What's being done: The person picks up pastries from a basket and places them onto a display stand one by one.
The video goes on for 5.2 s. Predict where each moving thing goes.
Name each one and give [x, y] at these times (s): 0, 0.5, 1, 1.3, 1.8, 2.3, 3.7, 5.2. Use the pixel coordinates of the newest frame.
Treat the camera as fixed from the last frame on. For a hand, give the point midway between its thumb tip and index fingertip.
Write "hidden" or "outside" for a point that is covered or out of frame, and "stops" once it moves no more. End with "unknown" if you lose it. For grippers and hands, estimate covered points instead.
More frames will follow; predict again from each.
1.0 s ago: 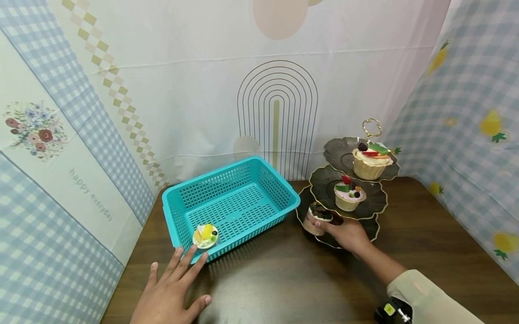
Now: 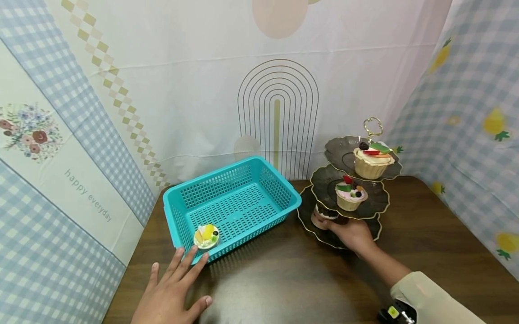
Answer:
right hand: [333, 220] [320, 230] [296, 232] [281, 222] [259, 210] [245, 211] [218, 228] [213, 231]

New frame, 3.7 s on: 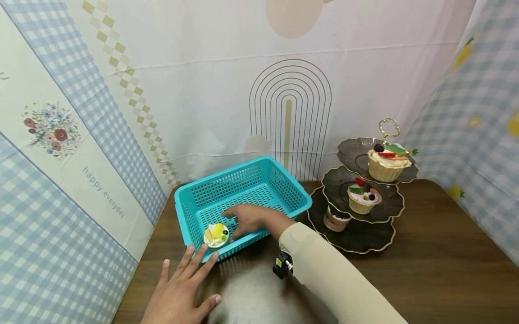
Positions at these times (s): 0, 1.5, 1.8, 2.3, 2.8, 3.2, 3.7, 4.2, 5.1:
cream dessert cup with yellow fruit: [217, 237] [217, 230] [223, 219] [240, 205] [260, 205] [282, 213] [308, 221] [324, 233] [347, 234]
right hand: [227, 227] [223, 230] [227, 219] [244, 203] [264, 203] [287, 209] [313, 218] [328, 229] [353, 232]

